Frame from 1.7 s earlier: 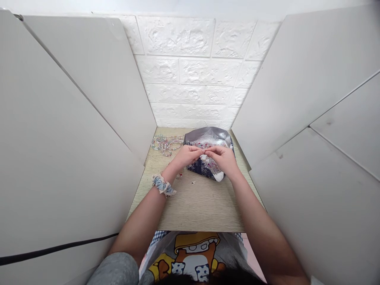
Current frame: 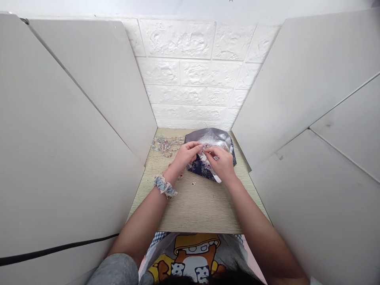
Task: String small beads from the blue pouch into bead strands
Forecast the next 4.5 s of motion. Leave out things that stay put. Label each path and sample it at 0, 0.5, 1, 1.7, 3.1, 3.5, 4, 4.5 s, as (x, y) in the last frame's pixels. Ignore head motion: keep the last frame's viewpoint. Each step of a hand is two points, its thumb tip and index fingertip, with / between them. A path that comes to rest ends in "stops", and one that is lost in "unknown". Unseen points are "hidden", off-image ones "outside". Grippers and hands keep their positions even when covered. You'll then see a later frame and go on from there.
left hand: (204, 146)/(203, 148) (207, 148)/(208, 151) (206, 150)/(207, 157) stops

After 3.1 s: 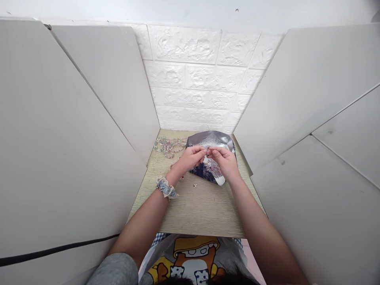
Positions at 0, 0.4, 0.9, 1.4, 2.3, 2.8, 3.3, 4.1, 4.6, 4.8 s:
thin clear beading thread with small beads: (207, 151) (209, 150) (209, 151) (209, 151) (209, 153) (197, 148) (196, 149) (206, 161) (205, 156) (200, 149)
left hand: (210, 151)/(208, 158) (210, 152)/(209, 158) (209, 152)/(208, 158) (210, 152)/(208, 159) (211, 153)/(210, 160) (188, 146)/(188, 153) (184, 151)/(187, 149) (209, 161)/(204, 168) (205, 155)/(201, 163) (197, 148)/(195, 156)
right hand: (213, 151)/(210, 150) (213, 151)/(209, 151) (213, 151)/(209, 151) (211, 152)/(208, 152) (210, 154)/(211, 154) (240, 145)/(241, 147) (243, 144)/(242, 147) (207, 159)/(204, 148) (223, 152)/(219, 160) (248, 140)/(239, 141)

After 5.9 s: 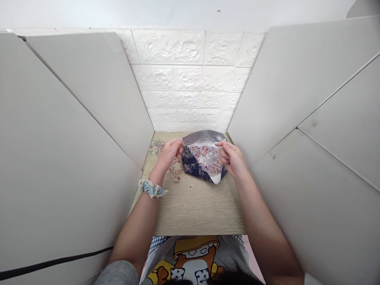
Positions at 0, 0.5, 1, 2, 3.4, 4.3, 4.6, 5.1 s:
thin clear beading thread with small beads: (185, 144) (200, 158) (193, 147) (206, 157) (209, 154) (195, 150) (199, 152) (199, 150)
left hand: (184, 141)/(186, 148) (202, 155)/(205, 151) (187, 146)/(186, 155) (207, 159)/(207, 160) (209, 154)/(207, 161) (196, 150)/(196, 156) (199, 153)/(200, 158) (200, 152)/(200, 156)
right hand: (223, 143)/(216, 146) (198, 159)/(196, 167) (218, 146)/(216, 152) (203, 160)/(198, 162) (208, 155)/(206, 157) (215, 160)/(213, 165) (213, 161)/(212, 165) (205, 147)/(204, 148)

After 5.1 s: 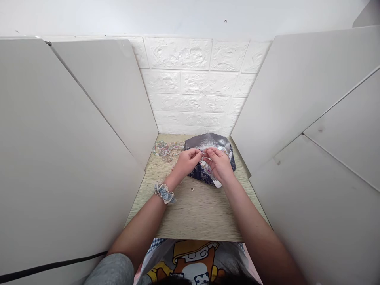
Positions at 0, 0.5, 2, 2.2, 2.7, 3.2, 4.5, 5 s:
left hand: (203, 154)/(203, 158) (202, 155)/(203, 159) (204, 159)/(204, 161) (202, 156)/(205, 161) (198, 149)/(198, 154) (201, 152)/(201, 158) (203, 157)/(203, 162) (205, 159)/(202, 168)
right hand: (208, 150)/(207, 150) (206, 150)/(204, 151) (209, 153)/(205, 155) (209, 153)/(205, 154) (210, 161)/(208, 161) (209, 161)/(206, 164) (204, 156)/(204, 156) (205, 161)/(203, 164)

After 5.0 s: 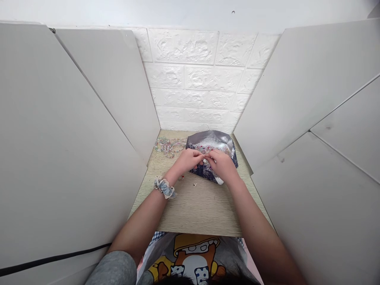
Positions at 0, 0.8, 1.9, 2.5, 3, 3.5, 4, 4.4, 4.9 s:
thin clear beading thread with small beads: (205, 155) (204, 145) (202, 151) (201, 150) (202, 150) (205, 148) (206, 150) stops
left hand: (207, 155)/(204, 164) (203, 146)/(204, 149) (203, 153)/(205, 154) (201, 151)/(201, 155) (202, 152)/(201, 157) (205, 149)/(206, 153) (206, 152)/(208, 155) stops
right hand: (207, 157)/(205, 160) (220, 148)/(216, 145) (198, 157)/(194, 155) (223, 151)/(217, 146) (215, 156)/(212, 156) (210, 148)/(208, 149) (213, 147)/(212, 148) stops

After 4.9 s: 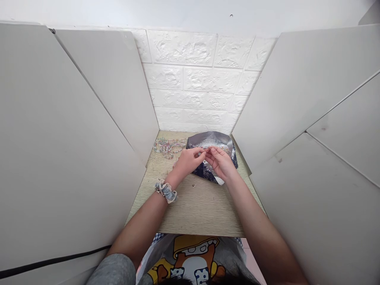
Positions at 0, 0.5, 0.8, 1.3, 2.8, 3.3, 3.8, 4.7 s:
thin clear beading thread with small beads: (207, 151) (206, 151) (206, 151) (206, 153) (198, 149) (199, 148) (199, 150) (204, 150)
left hand: (205, 154)/(207, 156) (205, 154)/(207, 157) (205, 154)/(207, 157) (209, 151)/(203, 162) (197, 150)/(197, 152) (200, 150)/(200, 154) (200, 151)/(199, 155) (206, 152)/(204, 158)
right hand: (211, 148)/(210, 149) (210, 149)/(209, 149) (209, 151)/(209, 150) (207, 154)/(209, 154) (206, 157)/(206, 159) (205, 156)/(202, 157) (206, 155)/(204, 157) (207, 149)/(204, 151)

